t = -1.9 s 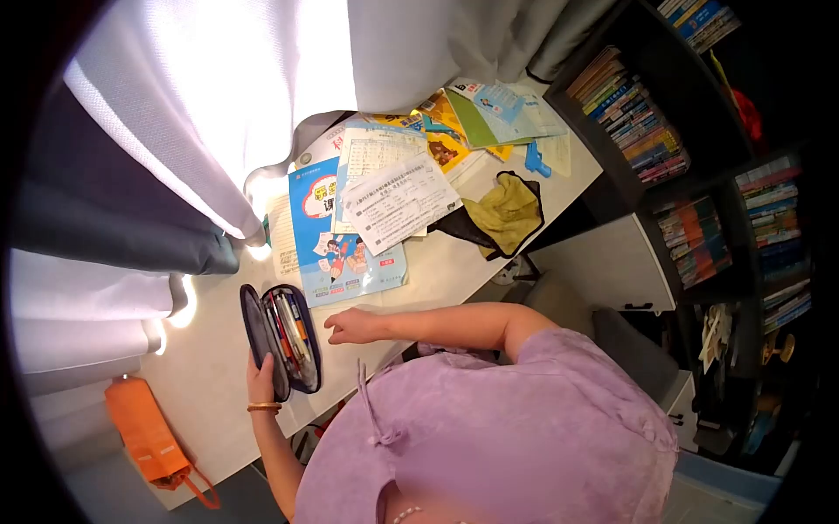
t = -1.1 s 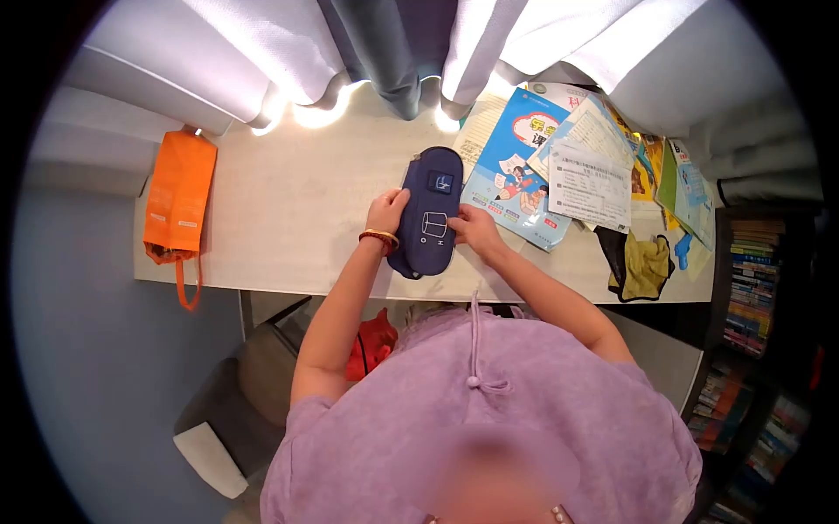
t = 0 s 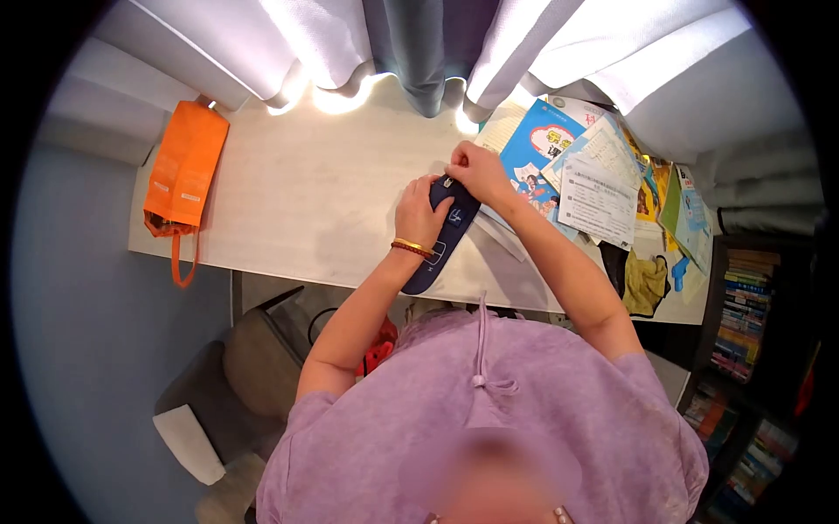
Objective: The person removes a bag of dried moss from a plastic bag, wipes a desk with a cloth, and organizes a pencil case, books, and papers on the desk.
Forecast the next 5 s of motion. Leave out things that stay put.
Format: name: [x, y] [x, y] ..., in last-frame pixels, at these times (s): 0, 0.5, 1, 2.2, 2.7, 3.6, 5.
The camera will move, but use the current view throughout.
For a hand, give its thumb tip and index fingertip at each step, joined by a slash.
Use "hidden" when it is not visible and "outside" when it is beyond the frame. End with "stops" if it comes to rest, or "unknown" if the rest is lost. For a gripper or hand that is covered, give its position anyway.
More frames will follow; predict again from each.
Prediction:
navy pencil case: [442, 233] [438, 228] [442, 236] [421, 201] [432, 211] stops
left hand: [448, 199]/[436, 179] [446, 194]/[438, 175] [449, 196]/[449, 185] [393, 151]/[406, 149] [350, 205]/[352, 204] [404, 410]/[403, 408] [383, 409]/[368, 401]
right hand: [445, 169]/[454, 167] [457, 167]/[457, 164] [469, 170]/[465, 169] [461, 204]/[449, 207] [467, 210]/[460, 206] [454, 287]/[448, 280] [419, 282]/[418, 275]

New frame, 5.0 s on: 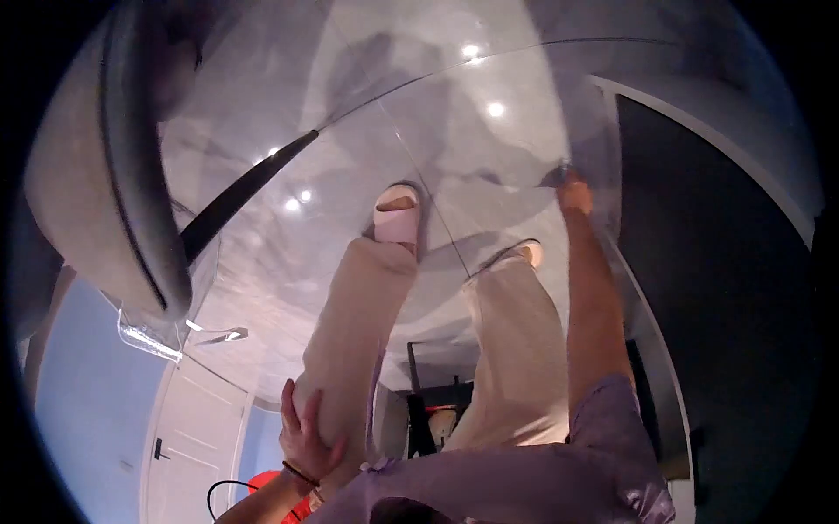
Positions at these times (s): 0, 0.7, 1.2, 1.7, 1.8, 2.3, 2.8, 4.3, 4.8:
left hand: [343, 436]/[316, 393] outside unknown
right hand: [559, 183]/[569, 175] outside unknown

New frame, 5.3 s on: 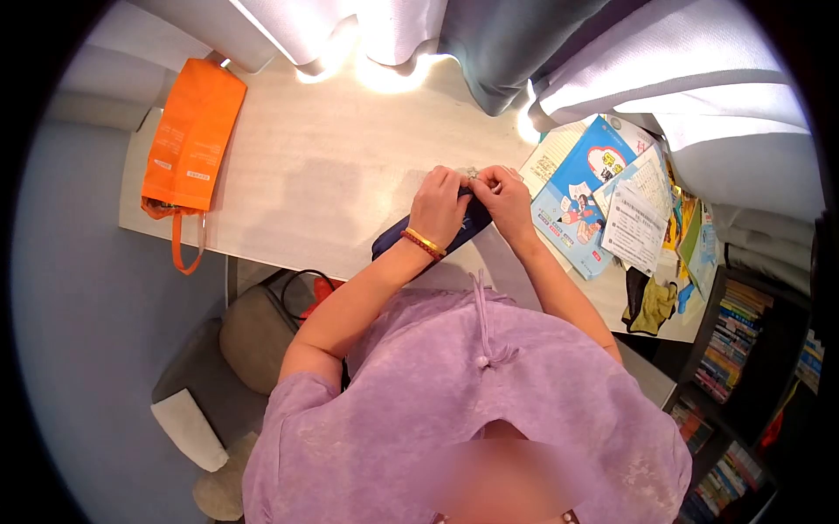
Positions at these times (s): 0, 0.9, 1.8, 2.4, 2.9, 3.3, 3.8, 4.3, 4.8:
navy pencil case: [446, 229] [426, 189] [385, 167] stops
printed test paper: [633, 228] [633, 228] [640, 231] [648, 203] [615, 216] [613, 233] [604, 238] [603, 239] [611, 235]
blue booklet with worksheet page: [642, 173] [642, 173] [642, 173] [607, 206] [565, 209] [498, 218] [489, 197] [507, 207] [504, 199]
left hand: [467, 196]/[463, 184] [417, 170]/[388, 163] [592, 210]/[601, 191] [627, 186]/[615, 173] [559, 220]/[557, 209] [471, 233]/[467, 229] [462, 221]/[461, 206] [513, 281]/[518, 261] [492, 252]/[508, 241]
right hand: [477, 183]/[483, 183] [461, 199]/[453, 187] [644, 262]/[634, 258] [667, 236]/[664, 237] [641, 247]/[640, 245] [640, 262]/[638, 254] [630, 268]/[629, 259] [626, 267]/[624, 259] [635, 263]/[635, 254]

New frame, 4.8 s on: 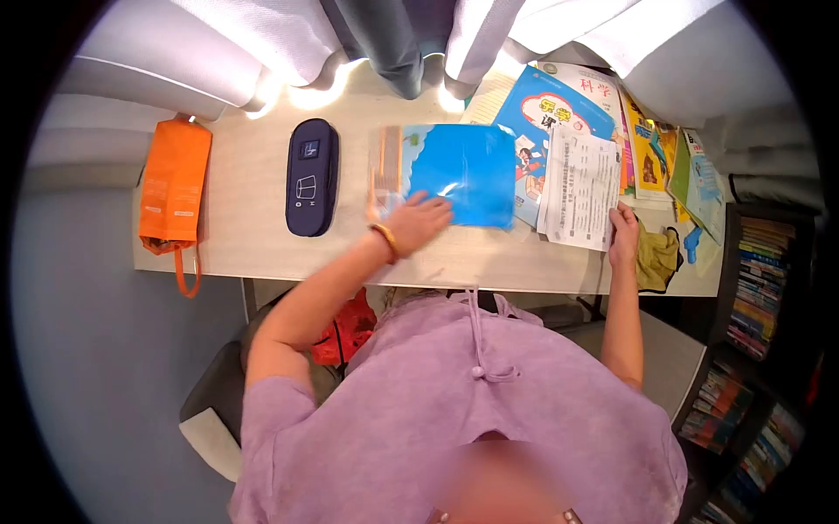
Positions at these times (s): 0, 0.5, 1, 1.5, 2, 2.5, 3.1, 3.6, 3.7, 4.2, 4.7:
printed test paper: [579, 187] [575, 191] [569, 171] [563, 174] [541, 159] [453, 192] [435, 204] hidden hidden hidden hidden
blue booklet with worksheet page: [443, 176] [422, 188] [416, 176] [387, 194] [367, 190] [359, 183] [385, 181] [437, 195] [445, 203] [466, 223] [380, 155]
blue cartoon workbook: [544, 127] [544, 127] [544, 127] [544, 127] [544, 127] [544, 127] [544, 127] [550, 144] [555, 152] [489, 129] [474, 207]
left hand: [431, 227]/[447, 214] [478, 227]/[460, 205] [425, 195]/[408, 203] [338, 178]/[340, 192] [326, 177]/[335, 183] [321, 172]/[330, 174] [386, 180]/[396, 179] [393, 197]/[372, 183] [401, 200]/[381, 189] [426, 214]/[406, 205] [325, 163]/[319, 152]
right hand: [612, 211]/[610, 202] [606, 208]/[620, 197] [525, 199]/[568, 174] [587, 214]/[601, 193] [601, 203]/[605, 177] [510, 174]/[484, 163] [514, 216]/[510, 210] [572, 200]/[573, 201] [581, 208]/[585, 206] [517, 237]/[516, 225] [500, 229]/[492, 221]

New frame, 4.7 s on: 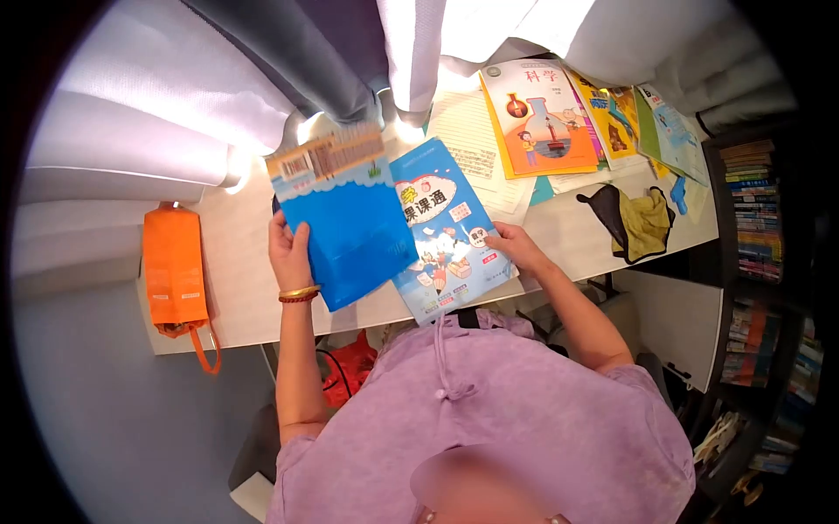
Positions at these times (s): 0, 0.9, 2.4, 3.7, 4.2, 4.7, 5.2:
blue booklet with worksheet page: [343, 215] [383, 245] [464, 230] [464, 230] hidden hidden hidden
blue cartoon workbook: [446, 233] [448, 211] [444, 286] stops
orange science textbook with yellow book: [540, 118] [540, 118] [519, 156] [397, 237] [375, 228] [381, 213] [381, 213]
lined handwritten sheets: [469, 144] [469, 144] [469, 144] [468, 145] [480, 142] [536, 158] [540, 193]
left hand: [306, 225]/[298, 216] [363, 262]/[342, 251] [395, 217]/[409, 219] [365, 251]/[358, 249] [337, 234]/[304, 219] [514, 192]/[466, 123] [502, 204]/[486, 161]
right hand: [485, 241]/[476, 235] [470, 237]/[465, 233] [561, 211]/[550, 197] [518, 156]/[516, 159] [506, 138]/[509, 129] [560, 197]/[561, 176] [549, 210]/[547, 191]

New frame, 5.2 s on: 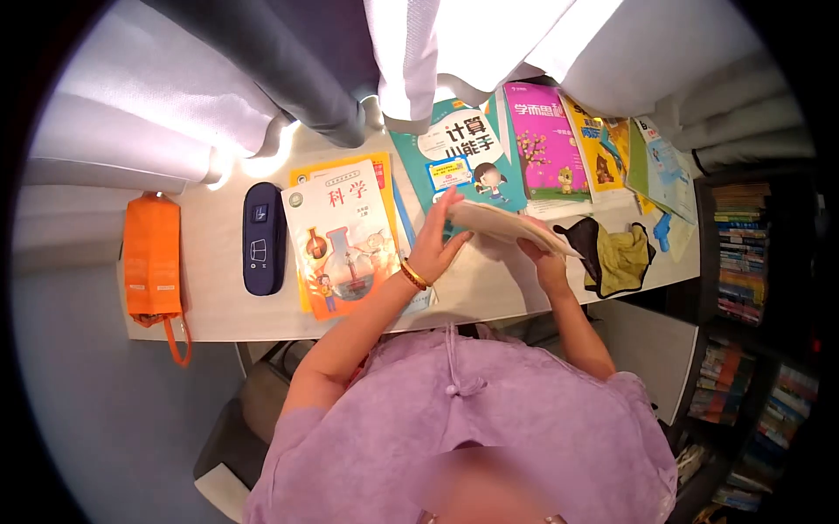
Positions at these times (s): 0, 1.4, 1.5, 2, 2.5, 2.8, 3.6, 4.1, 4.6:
blue cartoon workbook: [417, 299] [417, 299] [417, 299] [417, 299] hidden hidden [339, 86] [349, 151] [349, 151]
orange science textbook with yellow book: [345, 236] [345, 236] [345, 236] [345, 236] [306, 184] [323, 164] [329, 105] [349, 159] [349, 159]
lined handwritten sheets: [511, 227] [349, 237] [348, 239] [335, 245] [302, 222] [288, 204] [302, 203] [309, 203] [309, 203]
teal math workbook: [461, 160] [456, 173] [465, 181] [428, 232] [370, 250] [368, 243] [362, 197] [368, 233] [368, 231]
left hand: [469, 235]/[458, 191] [325, 261]/[307, 256] [327, 262]/[304, 256] [320, 256]/[311, 251] [333, 255]/[333, 245] [331, 268]/[330, 248] [313, 198]/[303, 201] [330, 225]/[315, 237] [329, 226]/[314, 235]
right hand: [519, 243]/[519, 225] [480, 160]/[487, 154] [492, 165]/[490, 159] [465, 213]/[463, 196] [401, 223]/[411, 207] [405, 237]/[411, 207] [387, 188]/[397, 174] [457, 144]/[459, 143] [451, 136]/[455, 132]

